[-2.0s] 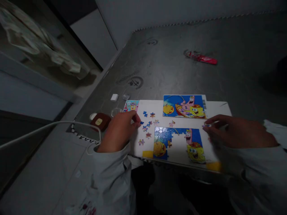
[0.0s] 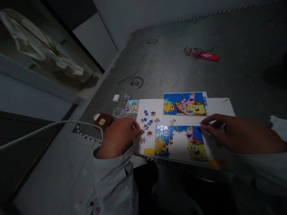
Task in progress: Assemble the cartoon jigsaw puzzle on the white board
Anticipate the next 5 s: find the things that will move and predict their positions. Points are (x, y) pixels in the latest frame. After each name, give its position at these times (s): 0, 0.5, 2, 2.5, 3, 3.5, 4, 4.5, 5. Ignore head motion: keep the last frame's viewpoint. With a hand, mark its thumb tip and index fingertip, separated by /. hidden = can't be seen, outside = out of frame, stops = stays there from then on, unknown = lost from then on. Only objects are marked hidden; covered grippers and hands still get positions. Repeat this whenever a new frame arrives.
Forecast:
left hand: (141, 131)/(137, 132) (141, 138)/(140, 135) (140, 137)/(141, 135) (139, 137)/(140, 134) (140, 138)/(140, 133) (139, 138)/(140, 136) (140, 136)/(140, 137) (142, 136)/(136, 137) (143, 137)/(137, 138)
right hand: (203, 126)/(203, 125) (203, 126)/(205, 126) (202, 125)/(201, 126) (201, 125)/(200, 126) (202, 125)/(201, 126) (202, 126)/(201, 126) (202, 126)/(202, 126) (219, 131)/(219, 132) (222, 131)/(223, 132)

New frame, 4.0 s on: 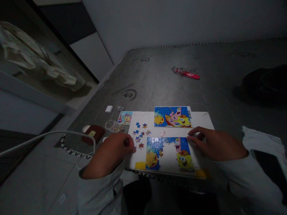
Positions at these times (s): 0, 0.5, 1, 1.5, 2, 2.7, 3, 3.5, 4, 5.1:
yellow jigsaw piece: hidden (196, 146) (196, 146) (196, 146) (197, 143) (189, 140) (181, 140) (174, 146) hidden (173, 155)
right hand: (189, 137)/(190, 137) (203, 142)/(205, 142) (206, 142)/(207, 142) (203, 146)/(206, 149) (198, 147)/(199, 141) (194, 139)/(193, 140) (186, 140)/(186, 141) (178, 144)/(176, 148) (189, 139)/(189, 142) (184, 152)/(186, 152)

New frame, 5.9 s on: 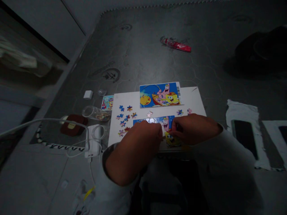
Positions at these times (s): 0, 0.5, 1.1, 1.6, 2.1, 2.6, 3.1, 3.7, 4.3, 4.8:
left hand: (157, 134)/(157, 138) (156, 135)/(153, 139) (158, 133)/(154, 136) (157, 132)/(154, 135) (156, 134)/(156, 135) (157, 131)/(156, 128) (159, 130)/(154, 125) (154, 128)/(149, 128) (132, 120)/(129, 122) (116, 115)/(117, 116)
right hand: (173, 132)/(176, 132) (171, 133)/(175, 134) (171, 133)/(175, 134) (170, 132)/(175, 134) (171, 133)/(175, 133) (168, 130)/(168, 129) (188, 122)/(191, 125) (190, 114)/(190, 115) (202, 127)/(200, 121) (195, 122)/(195, 121)

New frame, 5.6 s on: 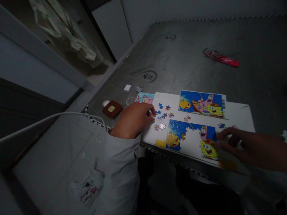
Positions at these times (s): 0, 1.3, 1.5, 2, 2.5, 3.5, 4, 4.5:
reddish jigsaw piece: (162, 126) hidden hidden hidden (198, 150) (196, 150) (197, 149) hidden
left hand: (152, 118)/(154, 116) (167, 116)/(170, 116) (173, 114)/(171, 114) (174, 115)/(171, 117) (194, 143)/(194, 152) (192, 145)/(186, 144) (190, 146)/(189, 145) (190, 144)/(189, 145)
right hand: (218, 140)/(219, 142) (222, 140)/(221, 140) (220, 138)/(221, 139) (218, 139)/(218, 139) (208, 149)/(208, 152) (205, 147)/(207, 149) (205, 147)/(207, 149) (204, 148)/(204, 146)

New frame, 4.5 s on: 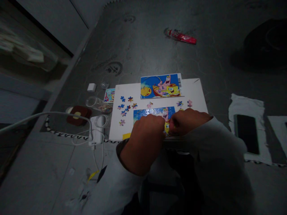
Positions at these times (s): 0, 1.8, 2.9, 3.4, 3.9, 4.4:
blue and pink jigsaw piece: (128, 108) (128, 108) (128, 108) (130, 108) (155, 121) hidden
left hand: (158, 128)/(159, 129) (118, 121)/(115, 120) (125, 116)/(123, 116) (130, 109)/(129, 109) (152, 121)/(159, 122) (158, 126)/(164, 131)

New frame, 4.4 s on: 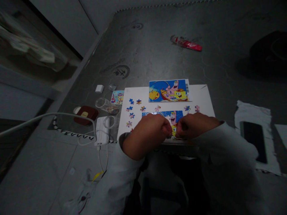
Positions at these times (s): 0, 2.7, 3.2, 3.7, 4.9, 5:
blue and pink jigsaw piece: hidden (118, 105) (129, 110) hidden hidden hidden
orange and yellow jigsaw piece: hidden hidden hidden hidden (188, 118) (186, 124)
left hand: (165, 130)/(170, 134) (121, 107)/(123, 106) (125, 112)/(126, 112) (128, 111)/(129, 111) (159, 109)/(156, 107) (160, 109)/(158, 107)
right hand: (179, 133)/(180, 133) (183, 132)/(184, 135) (182, 131)/(184, 135) (182, 130)/(184, 133) (191, 121)/(193, 123) (188, 123)/(190, 125)

